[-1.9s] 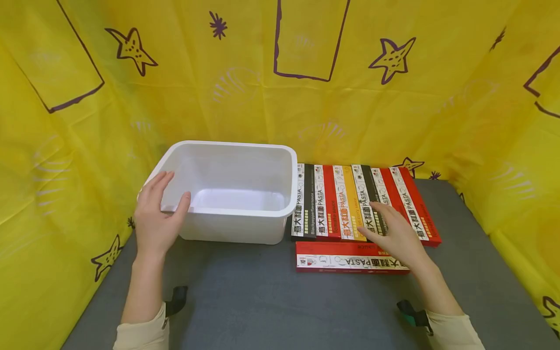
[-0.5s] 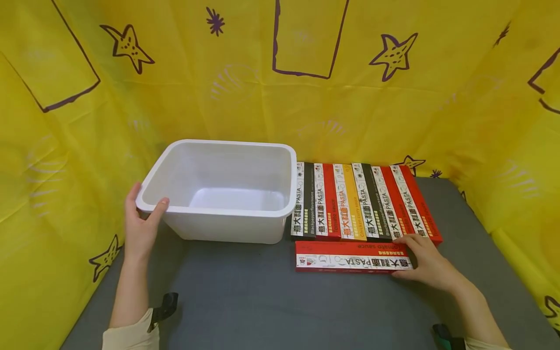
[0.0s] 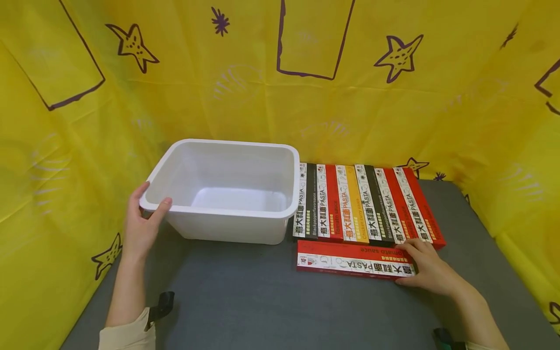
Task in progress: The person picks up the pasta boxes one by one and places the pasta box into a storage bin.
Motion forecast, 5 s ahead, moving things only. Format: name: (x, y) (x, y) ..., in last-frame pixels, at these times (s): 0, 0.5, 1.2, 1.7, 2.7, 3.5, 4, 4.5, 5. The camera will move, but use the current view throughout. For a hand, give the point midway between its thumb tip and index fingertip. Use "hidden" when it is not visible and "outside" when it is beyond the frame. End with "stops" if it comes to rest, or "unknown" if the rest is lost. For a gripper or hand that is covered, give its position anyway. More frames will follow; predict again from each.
red pasta box: (355, 260) (357, 259) (359, 255) (360, 249) (292, 191) (270, 193) (263, 198) (250, 200) (242, 209)
right hand: (394, 268) (398, 267) (404, 256) (416, 244) (336, 182) (300, 179) (283, 180) (277, 186) (278, 186)

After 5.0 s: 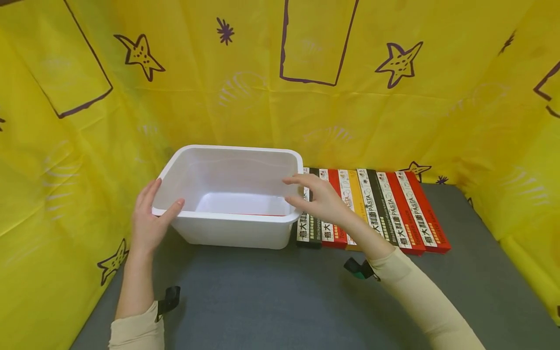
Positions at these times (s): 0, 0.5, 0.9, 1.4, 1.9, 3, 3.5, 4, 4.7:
right hand: (283, 190) (301, 190) (323, 197) (351, 212) (383, 220) (441, 230) (435, 231) (435, 231) (443, 233)

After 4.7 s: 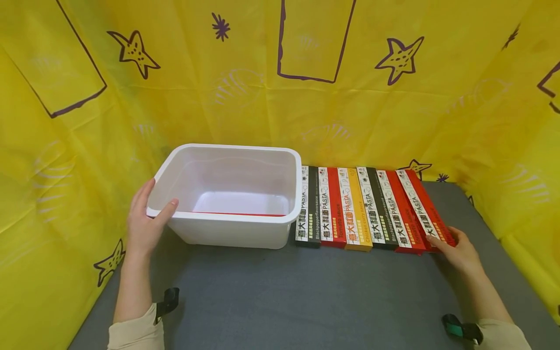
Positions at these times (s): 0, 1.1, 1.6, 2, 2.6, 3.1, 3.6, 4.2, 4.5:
red pasta box: (424, 207) (425, 207) (429, 206) (431, 205) (433, 204) (435, 196) (410, 181) (372, 176) (346, 178)
right hand: (444, 233) (440, 240) (448, 234) (452, 230) (454, 226) (456, 218) (441, 206) (412, 198) (392, 195)

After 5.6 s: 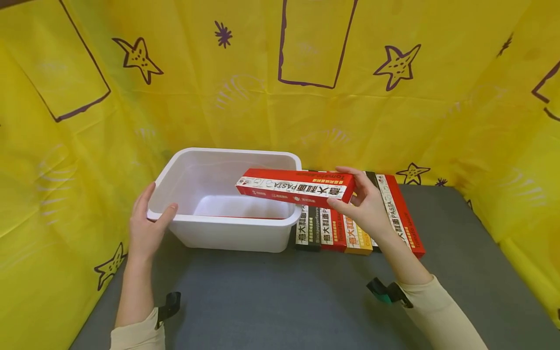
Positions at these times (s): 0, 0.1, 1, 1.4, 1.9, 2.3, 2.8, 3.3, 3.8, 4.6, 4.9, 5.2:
red pasta box: (295, 187) (293, 186) (277, 194) (269, 193) (252, 196) (241, 204) stops
right hand: (331, 184) (328, 183) (295, 180) (294, 179) (285, 187) (293, 188) (310, 191) (331, 199) (357, 213) (406, 229) (411, 238) (408, 242)

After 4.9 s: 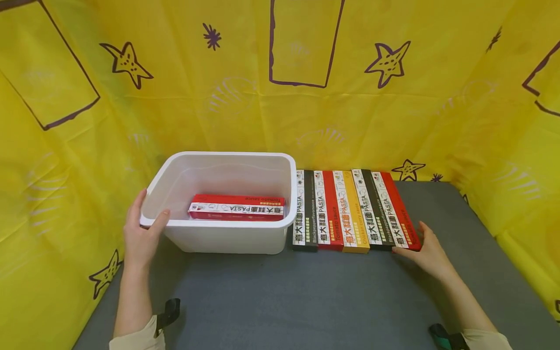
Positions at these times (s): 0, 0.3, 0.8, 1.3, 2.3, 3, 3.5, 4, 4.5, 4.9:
red pasta box: (395, 210) (395, 209) (394, 208) (394, 209) (399, 207) (404, 203) (410, 202) (406, 192) (386, 186) (368, 179)
right hand: (408, 235) (404, 239) (396, 241) (398, 240) (408, 235) (419, 223) (430, 218) (432, 213) (421, 205) (413, 199)

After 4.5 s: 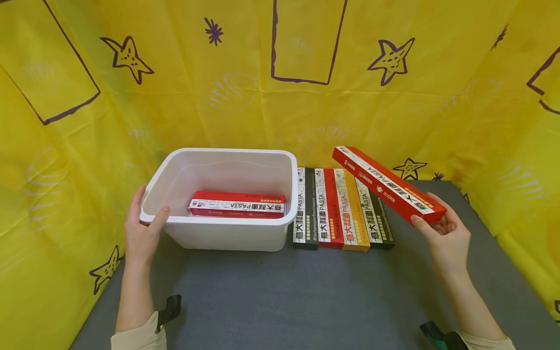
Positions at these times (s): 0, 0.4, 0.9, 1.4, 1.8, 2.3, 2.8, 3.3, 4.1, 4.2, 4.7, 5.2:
red pasta box: (388, 185) (370, 178) (329, 184) (301, 194) (287, 196) (275, 199) (267, 201) (249, 205) (231, 213) stops
right hand: (422, 205) (415, 198) (382, 196) (349, 196) (337, 190) (320, 184) (302, 188) (288, 194) (304, 199) (308, 200) (335, 210) (359, 217)

